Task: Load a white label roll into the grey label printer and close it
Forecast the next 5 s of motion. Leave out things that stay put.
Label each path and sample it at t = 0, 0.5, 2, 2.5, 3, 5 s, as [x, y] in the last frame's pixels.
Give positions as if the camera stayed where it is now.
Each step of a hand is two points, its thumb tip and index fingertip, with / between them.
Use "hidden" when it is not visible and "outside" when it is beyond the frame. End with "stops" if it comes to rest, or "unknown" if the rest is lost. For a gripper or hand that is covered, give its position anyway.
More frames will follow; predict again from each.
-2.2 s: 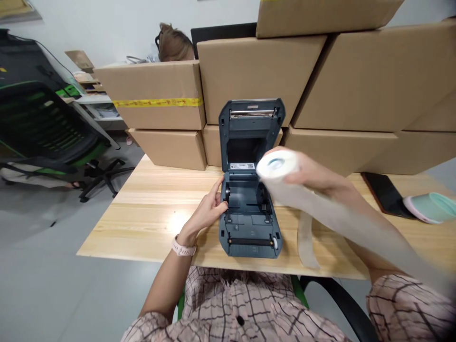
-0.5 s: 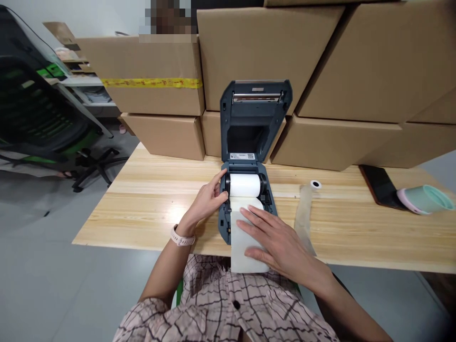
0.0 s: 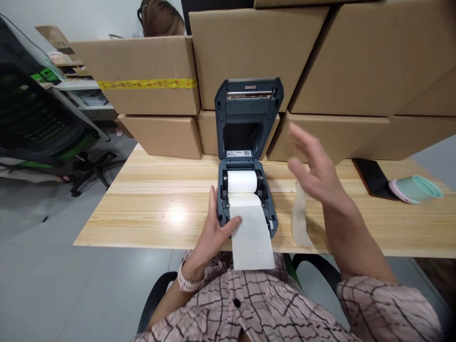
grey label printer: [244, 177] hidden [247, 193] [246, 195] [252, 190] [243, 180]
large white label roll: [242, 181] [242, 181] hidden hidden hidden [294, 156]
left hand: [238, 213]/[210, 184] [219, 214]/[201, 184] [247, 255]/[233, 273] [227, 230]/[215, 206] [219, 226]/[215, 195] [222, 191]/[221, 164]

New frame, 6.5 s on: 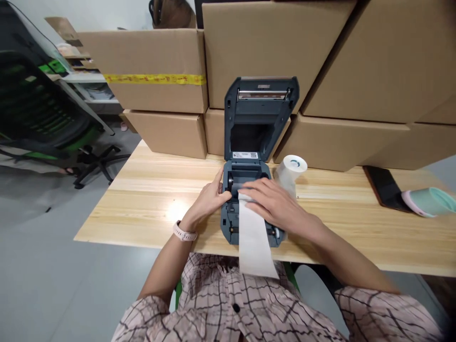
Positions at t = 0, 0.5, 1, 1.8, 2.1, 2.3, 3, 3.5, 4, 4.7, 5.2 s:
grey label printer: [249, 182] [249, 182] [249, 182] [251, 181] [258, 182] [263, 196] [254, 197] [255, 200] [254, 197] [259, 189] [252, 180]
left hand: [228, 194]/[226, 165] [234, 192]/[227, 166] [240, 191]/[227, 165] [249, 221]/[220, 179] [240, 233]/[213, 193] [221, 220]/[205, 185] [240, 240]/[252, 226] [254, 250]/[259, 281] [241, 256]/[234, 275] [228, 185]/[221, 164] [241, 190]/[228, 163]
right hand: [246, 205]/[238, 195] [258, 280]/[247, 230] [262, 244]/[248, 233] [308, 103]/[307, 80] [328, 110]/[289, 92] [309, 206]/[272, 179] [283, 226]/[263, 210] [275, 229]/[263, 209] [257, 240]/[253, 214] [282, 209]/[316, 159] [272, 140]/[300, 93]

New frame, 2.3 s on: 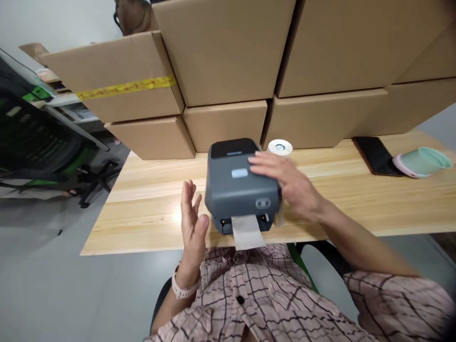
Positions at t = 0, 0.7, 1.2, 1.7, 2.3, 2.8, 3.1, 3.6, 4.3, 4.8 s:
grey label printer: [240, 184] [239, 187] [239, 190] [238, 187] [238, 178] [235, 171] stops
small white label roll: [235, 181] [235, 181] [235, 181] [235, 181] [235, 181] [235, 181] [234, 181] [234, 184] [310, 164] [301, 168]
left hand: [207, 214]/[188, 183] [229, 230]/[241, 215] [245, 237]/[255, 265] [234, 245]/[232, 264] [214, 181]/[205, 161] [227, 183]/[214, 159] [225, 184]/[212, 164] [219, 187]/[212, 165] stops
right hand: [280, 186]/[248, 167] [268, 210]/[248, 198] [260, 214]/[247, 197] [243, 227]/[239, 204] [261, 194]/[284, 140] [246, 129]/[260, 78] [238, 170]/[231, 172] [240, 183]/[227, 185] [304, 172]/[306, 163] [286, 161]/[278, 141]

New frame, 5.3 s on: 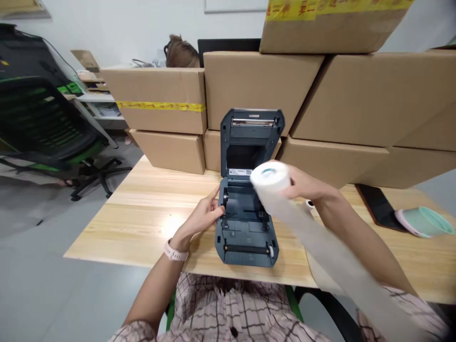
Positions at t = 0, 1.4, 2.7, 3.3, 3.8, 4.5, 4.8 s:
grey label printer: [244, 199] [243, 199] [249, 217] [247, 213] [246, 216] stops
large white label roll: [271, 182] [243, 206] hidden hidden hidden hidden hidden
left hand: [226, 208]/[221, 184] [224, 207]/[219, 182] [210, 258]/[213, 229] [231, 253]/[244, 242] [247, 280]/[230, 313] [215, 254]/[211, 233] [227, 259]/[212, 224]
right hand: [269, 197]/[258, 179] [255, 282]/[240, 244] [274, 269]/[254, 235] [277, 259]/[254, 250] [267, 246]/[252, 248] [254, 245]/[253, 230] [281, 254]/[278, 223]

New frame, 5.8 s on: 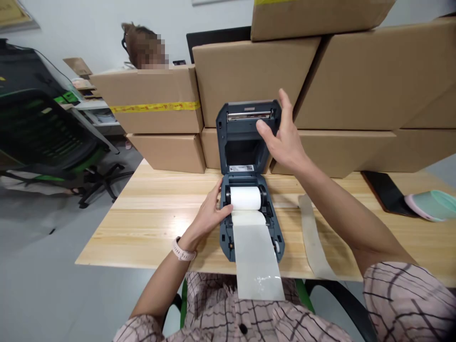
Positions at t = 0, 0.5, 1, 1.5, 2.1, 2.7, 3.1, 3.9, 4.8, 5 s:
grey label printer: [247, 192] [249, 193] [248, 194] [247, 196] [248, 196] [248, 193] [247, 194] [247, 194] [252, 214] [250, 213]
large white label roll: [246, 198] [243, 199] [299, 178] [283, 178] stops
small white label roll: [313, 197] [313, 197] [313, 197] [313, 197] [329, 198] [243, 209] stops
left hand: [234, 204]/[223, 178] [224, 209]/[222, 181] [224, 209]/[221, 180] [223, 208]/[222, 180] [224, 208]/[222, 180] [225, 209]/[222, 180] [230, 207]/[223, 180] [236, 208]/[226, 181] [215, 247]/[212, 228] [239, 230]/[216, 198]
right hand: [259, 126]/[278, 86] [241, 210]/[224, 182] [291, 193]/[282, 137] [286, 183]/[286, 155] [327, 205]/[298, 201] [239, 225]/[232, 203] [255, 259]/[247, 243] [260, 285]/[245, 257] [278, 228]/[256, 216] [273, 237]/[255, 223]

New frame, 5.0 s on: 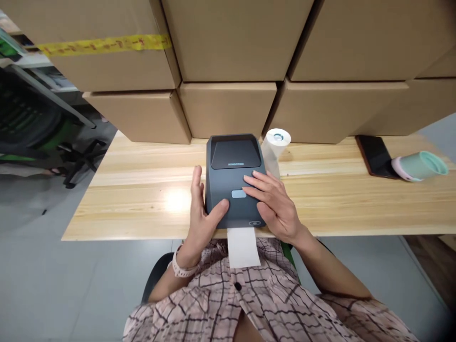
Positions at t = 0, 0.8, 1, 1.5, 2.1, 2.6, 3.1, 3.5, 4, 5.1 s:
grey label printer: [236, 182] [237, 182] [237, 182] [236, 180] [239, 170] [236, 161] stops
large white label roll: [276, 143] [276, 143] [276, 143] [276, 143] [276, 143] [276, 143] [276, 143] [276, 143] [276, 143] [247, 151]
small white label roll: [233, 179] [233, 179] [233, 179] [233, 179] [233, 179] [233, 178] [233, 179] [259, 178] [299, 159] hidden
left hand: [223, 199]/[198, 168] [235, 239]/[231, 263] [251, 244]/[246, 256] [245, 243]/[238, 263] [207, 182]/[198, 163] [224, 176]/[211, 150] [214, 180]/[212, 149] stops
right hand: [259, 204]/[240, 191] [262, 205]/[242, 190] [262, 219]/[241, 191] [241, 218]/[235, 197] [269, 194]/[284, 144] [236, 157]/[228, 157] [234, 178]/[223, 175] [266, 185]/[243, 160] [295, 167]/[295, 155] [235, 173]/[228, 148]

